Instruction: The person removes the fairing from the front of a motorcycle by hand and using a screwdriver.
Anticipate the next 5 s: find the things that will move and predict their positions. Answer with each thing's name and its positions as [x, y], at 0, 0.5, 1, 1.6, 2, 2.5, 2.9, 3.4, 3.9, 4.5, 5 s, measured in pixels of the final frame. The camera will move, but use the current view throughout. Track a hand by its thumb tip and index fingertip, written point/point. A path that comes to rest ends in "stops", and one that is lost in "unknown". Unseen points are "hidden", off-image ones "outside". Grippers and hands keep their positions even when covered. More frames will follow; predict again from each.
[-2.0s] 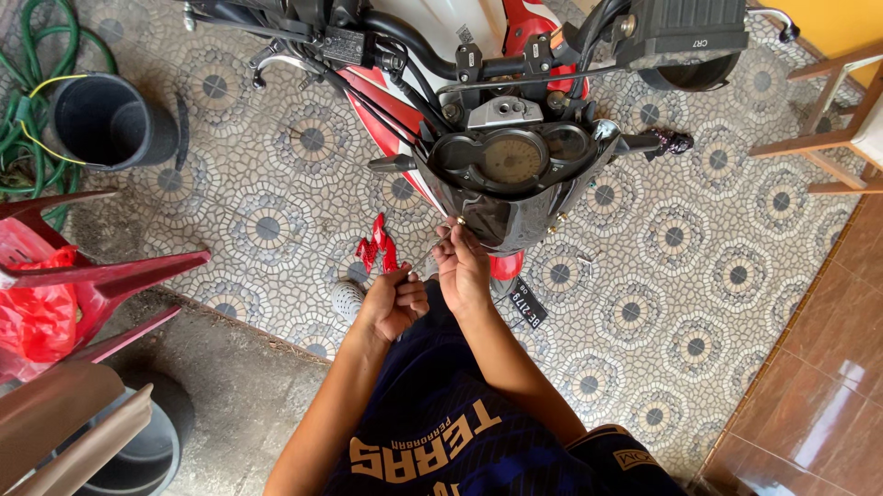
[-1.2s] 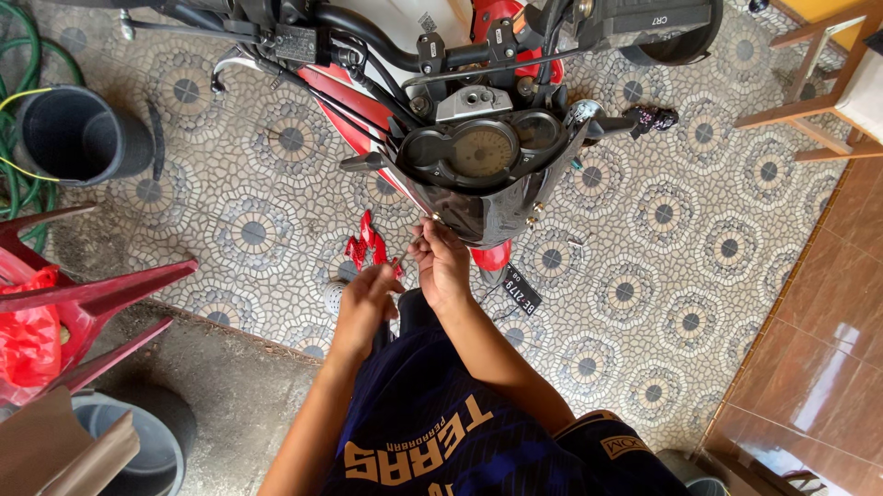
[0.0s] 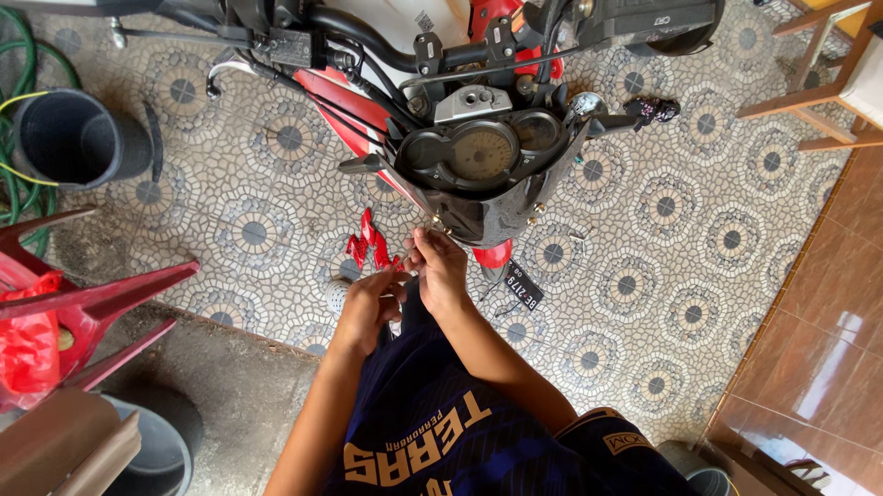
glossy black windscreen fairing: [484, 215] [480, 215] [480, 214] [477, 213] [476, 213] [459, 191] [465, 200] stops
thin metal screwdriver: [410, 276] [407, 262] [409, 268] [411, 266] [406, 271] [523, 196] hidden hidden hidden hidden hidden
left hand: [384, 270]/[400, 283] [406, 177]/[390, 166] [407, 176]/[397, 175] [405, 175]/[394, 175] [408, 175]/[376, 156] [396, 160]/[357, 141] [405, 169]/[358, 145] [404, 168]/[354, 136] [403, 164]/[354, 138] stops
right hand: [419, 231]/[414, 233] [418, 238]/[416, 242] [417, 235]/[419, 244] [418, 236]/[423, 246] [411, 247]/[414, 255] [528, 195]/[520, 212] [536, 211]/[526, 211] [532, 209]/[525, 206] [532, 212]/[525, 213] [536, 209]/[530, 210] [520, 198]/[516, 197]

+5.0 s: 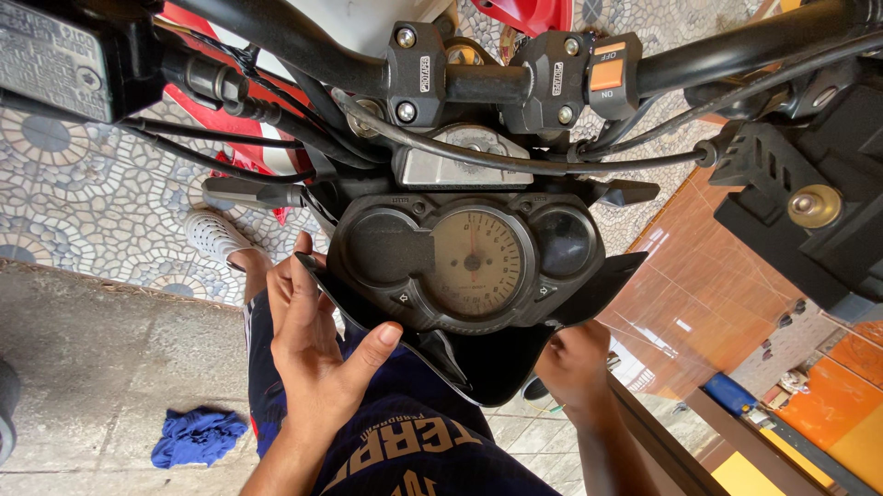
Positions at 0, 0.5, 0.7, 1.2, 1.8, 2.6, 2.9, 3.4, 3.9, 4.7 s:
glossy black windscreen fairing: [481, 358] [482, 359] [487, 361] [481, 363] [485, 346] [473, 326] [456, 283] [482, 251] stops
thin metal screwdriver: hidden hidden hidden hidden hidden hidden [539, 307] [403, 364] [395, 357] [396, 382]
left hand: [397, 327]/[301, 239] [398, 325]/[305, 236] [399, 327]/[310, 238] [384, 326]/[318, 237] [394, 316]/[298, 227] [391, 324]/[294, 220] [339, 298]/[312, 236] [415, 353]/[416, 339] [430, 319]/[433, 311] [367, 433]/[361, 432]
right hand: [542, 323]/[540, 325] [542, 322]/[533, 320] [544, 321]/[537, 319] [538, 329]/[530, 320] [537, 317]/[534, 332] [549, 282]/[549, 267] [564, 278]/[545, 277] [418, 362]/[397, 381] [440, 344]/[417, 353] [428, 326]/[405, 327]

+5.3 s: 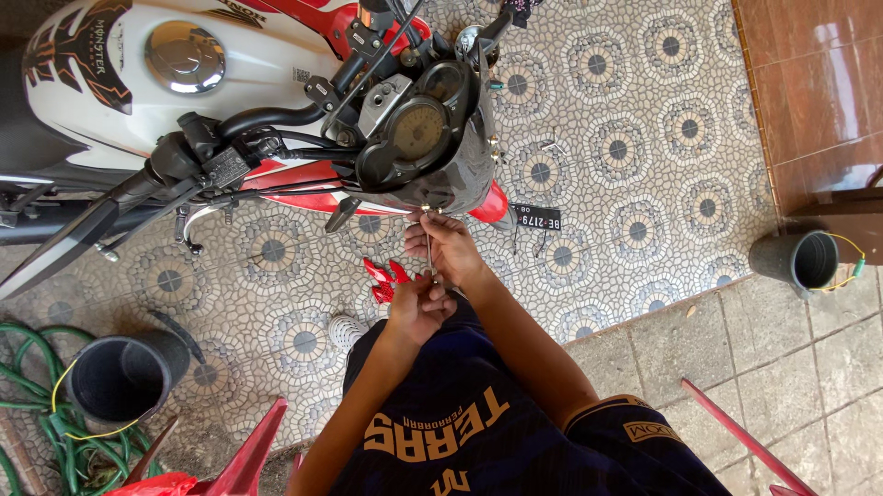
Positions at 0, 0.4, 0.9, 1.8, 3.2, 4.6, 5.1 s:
glossy black windscreen fairing: [459, 174] [459, 174] [459, 174] [459, 174] [427, 155] [440, 160] [442, 159]
left hand: [426, 271]/[438, 274] [431, 275]/[430, 288] [398, 266]/[412, 280] [414, 274]/[428, 280] [346, 210]/[358, 200] [394, 203]/[394, 196] [400, 213]/[395, 210]
right hand: [425, 217]/[411, 216] [421, 214]/[411, 217] [423, 219]/[410, 218] [415, 229]/[410, 230] [404, 233]/[408, 237] [424, 213]/[404, 221] [422, 221]/[405, 225]

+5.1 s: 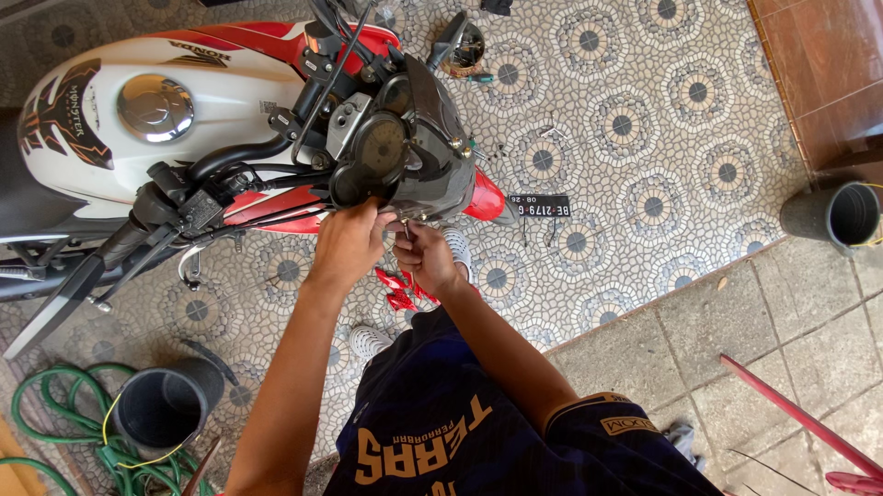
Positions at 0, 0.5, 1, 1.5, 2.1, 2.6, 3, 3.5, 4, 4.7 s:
thin metal screwdriver: [408, 242] [418, 237] [406, 261] [402, 266] [405, 265] [405, 267] [403, 256] [394, 258] [405, 268] [405, 268]
left hand: [383, 217]/[377, 214] [368, 216]/[373, 203] [377, 207]/[371, 204] [410, 284]/[396, 287] [418, 292]/[401, 286] [407, 287]/[401, 287] [402, 285]/[399, 285] [390, 287]/[400, 292] [407, 296]/[409, 291] [405, 291]/[414, 297]
right hand: [410, 223]/[393, 228] [404, 224]/[392, 233] [403, 222]/[385, 228] [402, 219]/[385, 225] [404, 228]/[399, 229] [405, 233]/[402, 231] [407, 223]/[389, 228] [397, 236]/[393, 240] [392, 238]/[404, 247] [395, 242]/[404, 248]

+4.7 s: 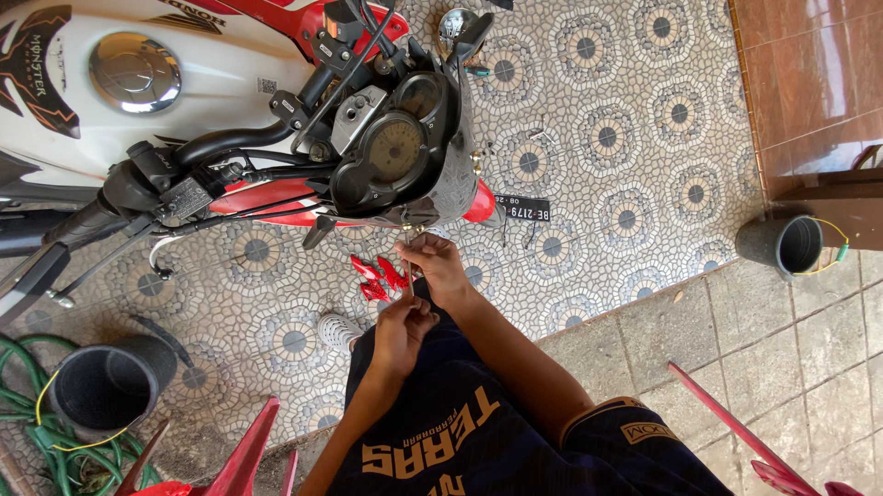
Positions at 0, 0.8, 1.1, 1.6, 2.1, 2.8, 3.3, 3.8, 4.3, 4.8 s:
glossy black windscreen fairing: [446, 185] [446, 197] [445, 240] [509, 310] [571, 375] [575, 395] [542, 418] [521, 429] [494, 402] [478, 390]
thin metal screwdriver: [410, 274] [422, 287] [423, 299] hidden hidden hidden hidden hidden hidden hidden
left hand: [409, 297]/[418, 304] [359, 214]/[328, 206] [364, 245]/[342, 223] [394, 339]/[376, 309] [432, 474]/[421, 393] outside outside/[424, 451] [428, 477]/[428, 418] [409, 457]/[406, 403] [408, 475]/[391, 416]
right hand: [401, 247]/[410, 253] [407, 249]/[415, 259] [409, 264]/[413, 264] [456, 310]/[457, 293] [485, 363]/[485, 345] [496, 395]/[495, 375] [499, 395]/[496, 375] [477, 416]/[475, 396] [468, 403]/[464, 385] [456, 389]/[450, 370]

